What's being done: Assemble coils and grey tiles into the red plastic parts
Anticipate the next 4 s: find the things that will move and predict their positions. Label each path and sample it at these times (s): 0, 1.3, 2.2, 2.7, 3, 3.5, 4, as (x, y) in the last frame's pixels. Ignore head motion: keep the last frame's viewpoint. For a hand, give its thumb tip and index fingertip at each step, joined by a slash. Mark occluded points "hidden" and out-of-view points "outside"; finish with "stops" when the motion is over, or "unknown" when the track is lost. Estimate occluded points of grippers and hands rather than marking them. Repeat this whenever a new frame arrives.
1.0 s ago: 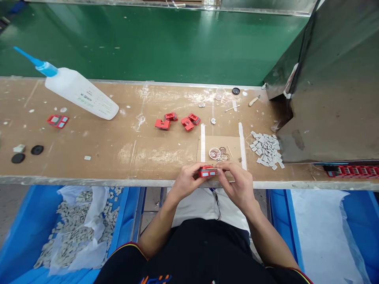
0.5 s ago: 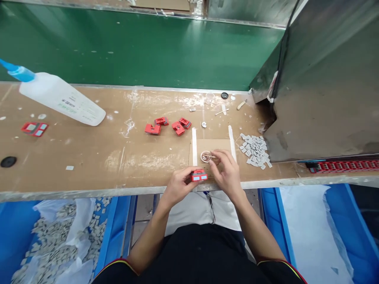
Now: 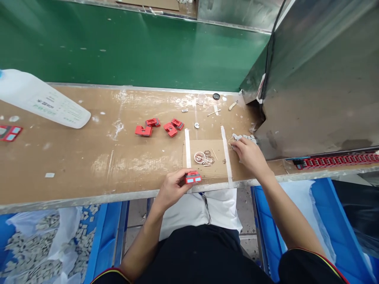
red plastic cab part: (193, 178) (189, 188) (195, 183) (193, 183) (189, 187) (209, 208) outside
left hand: (195, 182)/(196, 174) (196, 187)/(198, 183) (194, 185)/(197, 184) (198, 188)/(199, 177) (199, 191)/(200, 180) (205, 198)/(206, 185) (223, 230)/(223, 213)
right hand: (234, 146)/(229, 148) (201, 184)/(198, 190) (198, 187)/(195, 178) (200, 185)/(199, 179) (200, 187)/(198, 188) (206, 194)/(206, 197) (233, 230)/(226, 231)

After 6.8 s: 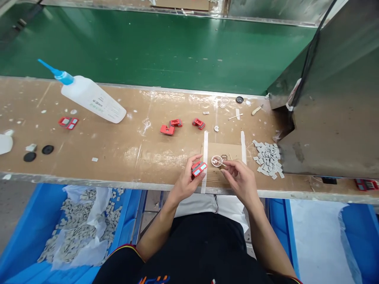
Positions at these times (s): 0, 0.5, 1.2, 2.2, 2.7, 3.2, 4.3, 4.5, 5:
red plastic cab part: (199, 169) (202, 172) (206, 176) (207, 177) (205, 176) (206, 176) (205, 177) (206, 178) (207, 187)
thin wooden glue stick: (220, 163) (218, 160) (222, 170) (213, 174) (219, 162) hidden hidden hidden hidden
left hand: (205, 171)/(201, 159) (206, 178)/(205, 170) (207, 179)/(210, 173) (208, 179)/(211, 173) (208, 179)/(207, 175) (207, 180)/(207, 175) (206, 180)/(207, 175) (207, 181)/(209, 174) (208, 188)/(211, 180)
right hand: (223, 168)/(221, 165) (221, 162)/(215, 160) (229, 170)/(224, 170) (216, 175)/(208, 176) (223, 163)/(218, 157) (255, 157)/(250, 159) (247, 161)/(244, 159) (245, 168)/(242, 168) (214, 183)/(211, 184)

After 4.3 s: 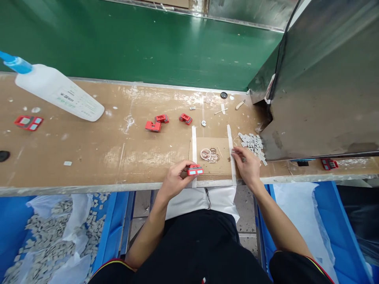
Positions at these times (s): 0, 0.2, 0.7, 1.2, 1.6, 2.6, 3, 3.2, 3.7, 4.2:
red plastic cab part: (195, 170) (193, 173) (193, 182) (191, 182) (190, 180) (198, 174) (192, 177) (192, 177) (197, 178) (326, 184)
left hand: (197, 174)/(196, 169) (197, 175)/(199, 168) (198, 181)/(201, 173) (196, 180)/(200, 177) (197, 178)/(200, 177) (198, 179)/(200, 170) (201, 183)/(202, 173) stops
right hand: (234, 152)/(231, 150) (232, 158)/(230, 159) (204, 175)/(201, 176) (204, 176)/(202, 181) (201, 180)/(199, 179) (202, 179)/(201, 170) (203, 179)/(200, 180) (202, 180)/(200, 181) (201, 180)/(200, 182) (315, 181)/(310, 185)

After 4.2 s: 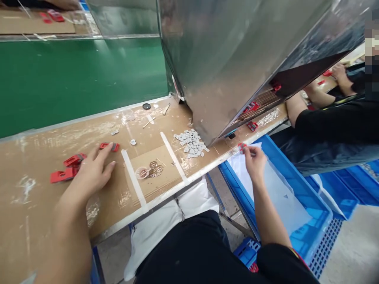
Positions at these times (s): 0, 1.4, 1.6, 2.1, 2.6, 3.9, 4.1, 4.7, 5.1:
red plastic cab part: (243, 148) (239, 132) stops
red plastic cab part: hidden (107, 204) (117, 201) (137, 197) stops
thin wooden glue stick: hidden (144, 174) (140, 174) (146, 171) (136, 192) hidden hidden hidden hidden
right hand: (242, 147)/(241, 151) (145, 172)/(146, 173) (142, 174)/(140, 176) (150, 169)/(149, 170) (141, 190)/(138, 191) (151, 174)/(142, 169) (181, 155)/(176, 153) (183, 151)/(183, 155) (186, 165)/(180, 166)

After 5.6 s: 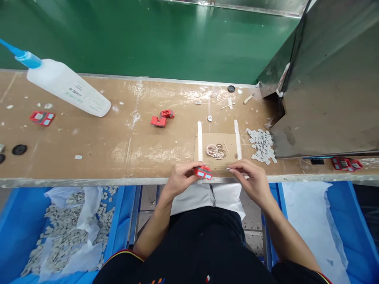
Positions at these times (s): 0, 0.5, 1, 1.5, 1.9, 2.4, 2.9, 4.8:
red plastic cab part: (203, 172) (203, 174) (202, 175) (204, 173) (206, 174) (203, 171) (202, 175) (338, 170)
red plastic cab part: (159, 121) (159, 121) (159, 121) (159, 121) (159, 121) (159, 121) (159, 121) (161, 131)
small grey tile: (229, 169) (207, 170) (206, 173) (204, 171) hidden hidden hidden hidden
left hand: (203, 175)/(205, 166) (202, 176)/(206, 167) (199, 176)/(207, 172) (206, 181)/(206, 173) (205, 175)/(205, 176) (204, 178)/(206, 167) (205, 179)/(209, 172) (167, 128)/(158, 123)
right hand: (230, 167)/(227, 170) (209, 169)/(207, 172) (210, 174)/(204, 176) (205, 179)/(204, 165) (205, 177)/(202, 170) (207, 177)/(207, 170) (206, 177)/(206, 180) (333, 170)/(337, 173)

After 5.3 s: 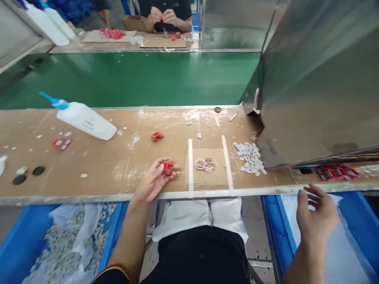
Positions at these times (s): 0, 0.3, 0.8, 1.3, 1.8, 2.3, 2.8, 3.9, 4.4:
red plastic cab part: (167, 167) (169, 170) (175, 173) (177, 175) (186, 178) (190, 180) (190, 181) stops
thin wooden glue stick: hidden hidden (203, 166) (200, 163) (205, 163) (193, 174) (192, 175) hidden hidden
left hand: (166, 164)/(168, 161) (171, 174)/(165, 166) (180, 177)/(181, 170) (178, 177)/(179, 168) (190, 183)/(190, 174) (190, 184)/(193, 177) (190, 185)/(194, 177) (190, 186)/(191, 179) (189, 188)/(192, 173)
right hand: (299, 189)/(304, 184) (233, 193)/(231, 188) (205, 169)/(204, 166) (202, 164)/(199, 165) (209, 164)/(206, 165) (199, 174)/(196, 175) (197, 176)/(192, 175) (233, 145)/(231, 145) (242, 143)/(238, 145)

